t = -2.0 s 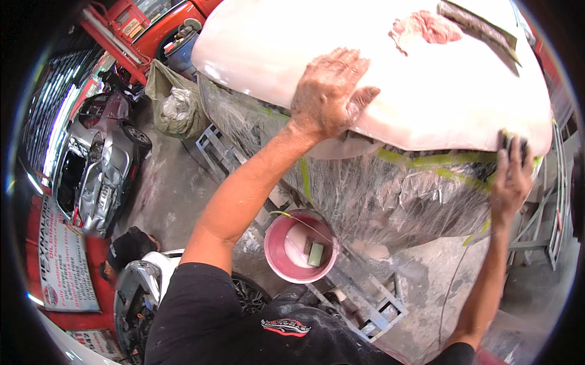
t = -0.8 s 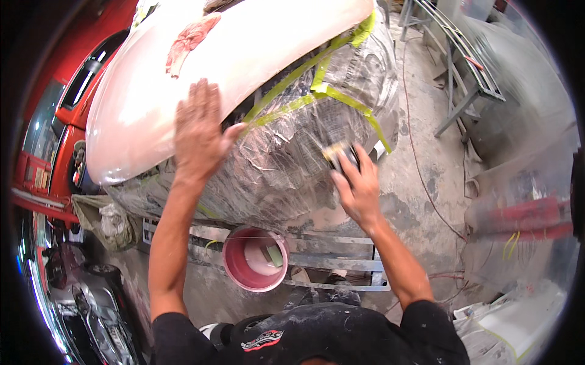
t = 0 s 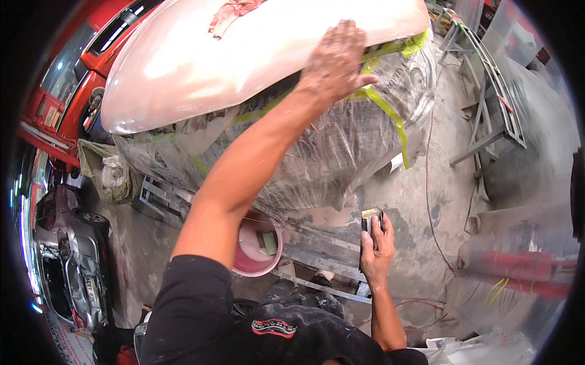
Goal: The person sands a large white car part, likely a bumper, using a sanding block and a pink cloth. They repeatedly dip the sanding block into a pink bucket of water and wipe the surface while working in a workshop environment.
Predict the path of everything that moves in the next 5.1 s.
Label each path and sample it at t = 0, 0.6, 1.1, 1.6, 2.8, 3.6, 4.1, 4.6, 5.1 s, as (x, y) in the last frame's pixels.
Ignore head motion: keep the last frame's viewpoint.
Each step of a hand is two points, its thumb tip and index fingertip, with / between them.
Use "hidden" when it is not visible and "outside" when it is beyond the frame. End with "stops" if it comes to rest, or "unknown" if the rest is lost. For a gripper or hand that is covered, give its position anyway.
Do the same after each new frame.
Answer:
dark sanding block wrapped in sandpaper: (371, 224) (368, 210) (347, 158) (285, 111) (312, 31) (335, 10) (307, 40) (300, 33) (373, 7)
pink cloth: (232, 14) (232, 14) (232, 14) (232, 14) (232, 14) (261, 7) (259, 8) (262, 5) (272, 2)
left hand: (378, 81)/(362, 31) (270, 137)/(261, 84) (214, 138)/(212, 104) (212, 111)/(214, 83) (204, 107)/(206, 82) (271, 5)/outside (266, 9)/outside (266, 5)/outside (270, 4)/outside
right hand: (365, 235)/(373, 217) (368, 212)/(374, 193) (349, 145)/(353, 127) (280, 114)/(297, 88) (297, 47)/(308, 29) (327, 24)/(336, 12) (302, 46)/(317, 29) (296, 46)/(309, 27) (356, 17)/(370, 8)

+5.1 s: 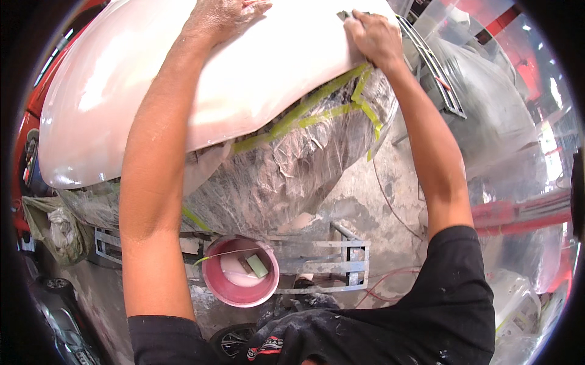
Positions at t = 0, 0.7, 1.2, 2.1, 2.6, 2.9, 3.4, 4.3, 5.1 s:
dark sanding block wrapped in sandpaper: (352, 17) (311, 61) (365, 42) (384, 35) (394, 33) (379, 27) (387, 20) (367, 17) (380, 131)
pink cloth: (250, 5) (225, 6) (227, 4) (228, 4) (236, 2) (227, 2) (241, 1) (241, 4) (324, 54)
left hand: (253, 6)/(241, 0) (234, 15)/outside (236, 10)/outside (237, 6)/outside (244, 7)/outside (233, 7)/outside (249, 8)/outside (248, 6)/outside (340, 62)/(336, 45)
right hand: (337, 27)/(345, 17) (316, 66)/(325, 46) (357, 49)/(364, 36) (382, 31)/(385, 26) (392, 32)/(393, 31) (374, 31)/(380, 25) (381, 21)/(386, 16) (355, 26)/(362, 18) (375, 143)/(382, 123)

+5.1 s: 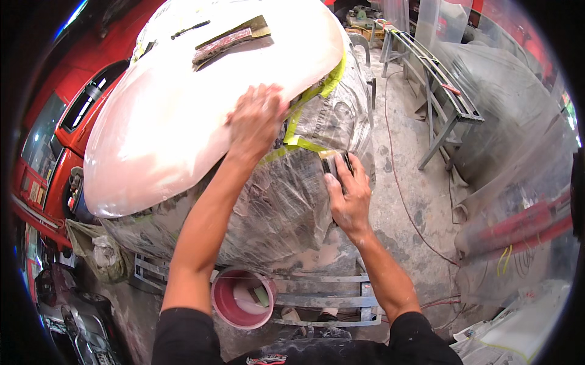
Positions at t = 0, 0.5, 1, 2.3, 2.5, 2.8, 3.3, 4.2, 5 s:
dark sanding block wrapped in sandpaper: (335, 165) (375, 220) (343, 242) (244, 305) (241, 312) (243, 307) (247, 298) (252, 297) (249, 311)
pink cloth: (261, 108) (266, 112) (184, 189) (241, 306) hidden hidden hidden hidden (256, 315)
left hand: (282, 108)/(275, 94) (277, 119)/(281, 108) (189, 203)/(187, 196) (244, 304)/(250, 297) (232, 304)/(239, 299) (233, 300)/(243, 294) (250, 291)/(240, 289) (256, 292)/(243, 289) (250, 296)/(253, 299)
right hand: (330, 179)/(338, 156) (371, 229)/(378, 208) (342, 252)/(347, 231) (246, 317)/(245, 299) (247, 321)/(249, 299) (249, 318)/(247, 301) (269, 310)/(262, 292) (260, 296)/(265, 295) (262, 313)/(271, 313)

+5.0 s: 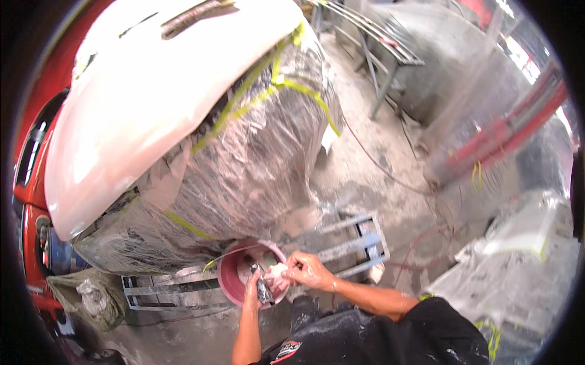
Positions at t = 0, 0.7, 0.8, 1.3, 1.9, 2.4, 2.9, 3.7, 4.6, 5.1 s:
dark sanding block wrapped in sandpaper: (262, 287) (373, 226) (382, 221) (403, 187) (419, 147) (383, 133) (330, 93) (248, 48) (272, 37) (259, 50)
pink cloth: (278, 278) (382, 214) (393, 208) (413, 178) (424, 138) (402, 119) (359, 59) (245, 6) stops
left hand: (257, 271)/(261, 273) (369, 212)/(358, 210) (382, 207)/(365, 205) (406, 171)/(394, 172) (417, 132)/(404, 135) (379, 120)/(365, 128) (331, 83)/(315, 87) (255, 44)/(236, 50) (278, 36)/(261, 35) (267, 48)/(248, 51)
right hand: (284, 273)/(292, 271) (386, 208)/(370, 202) (396, 205)/(378, 202) (410, 175)/(402, 177) (422, 132)/(411, 137) (398, 107)/(391, 114) (354, 49)/(343, 56) (250, 7)/(238, 9) stops

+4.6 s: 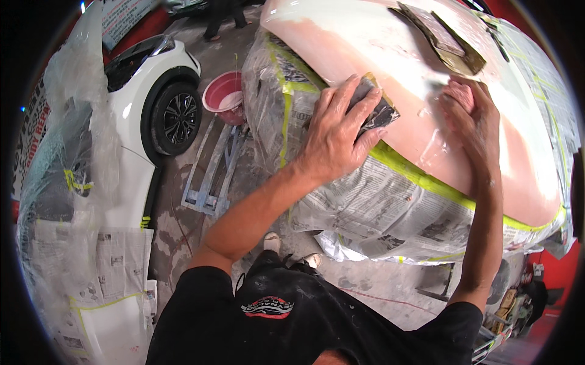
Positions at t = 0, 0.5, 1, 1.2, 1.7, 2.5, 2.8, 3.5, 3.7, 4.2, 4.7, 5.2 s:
dark sanding block wrapped in sandpaper: (373, 106) (348, 83) (320, 46) (315, 40) (368, 99) (374, 113) (333, 54) (401, 79) (400, 117) (394, 131) (362, 92) (330, 47)
pink cloth: (459, 97) (465, 102) (465, 99) (463, 98) (459, 95) (487, 116) (488, 116) (487, 117) (487, 118) (488, 125) stops
left hand: (380, 121)/(371, 85) (357, 98)/(344, 68) (330, 56)/(322, 36) (326, 46)/(316, 31) (376, 120)/(369, 85) (392, 135)/(378, 97) (346, 69)/(331, 48) (411, 98)/(404, 63) (410, 143)/(403, 105) (405, 150)/(398, 112) (373, 116)/(361, 79) (342, 54)/(332, 34)
right hand: (448, 99)/(451, 83) (454, 101)/(457, 89) (453, 97)/(457, 83) (452, 98)/(455, 84) (446, 96)/(451, 82) (480, 115)/(485, 102) (480, 114)/(485, 103) (477, 117)/(486, 103) (480, 118)/(487, 105) (483, 125)/(489, 109) (483, 125)/(488, 114) (484, 119)/(488, 109)

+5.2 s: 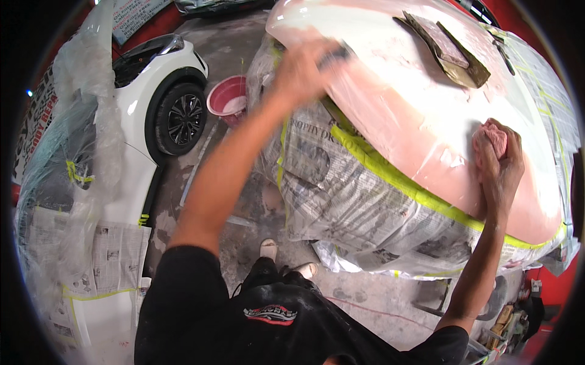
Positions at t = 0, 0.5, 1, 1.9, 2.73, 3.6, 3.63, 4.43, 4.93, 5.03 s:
dark sanding block wrapped in sandpaper: (335, 57) (302, 46) (293, 37) (319, 42) (312, 47) (390, 141) (382, 139) (401, 156) (380, 144) (425, 168)
pink cloth: (493, 140) (495, 139) (494, 138) (490, 138) (492, 136) (514, 173) (520, 180) hidden hidden hidden
left hand: (346, 66)/(337, 45) (312, 50)/(299, 36) (301, 43)/(286, 31) (326, 49)/(315, 33) (331, 65)/(318, 47) (388, 165)/(408, 138) (384, 168)/(405, 141) (382, 177)/(419, 170) (372, 170)/(404, 167) (398, 181)/(433, 185)
right hand: (485, 134)/(490, 123) (485, 133)/(490, 124) (485, 133)/(490, 123) (483, 135)/(488, 124) (482, 130)/(487, 121) (520, 167)/(518, 173) (519, 166)/(520, 172) (509, 166)/(513, 174) stops

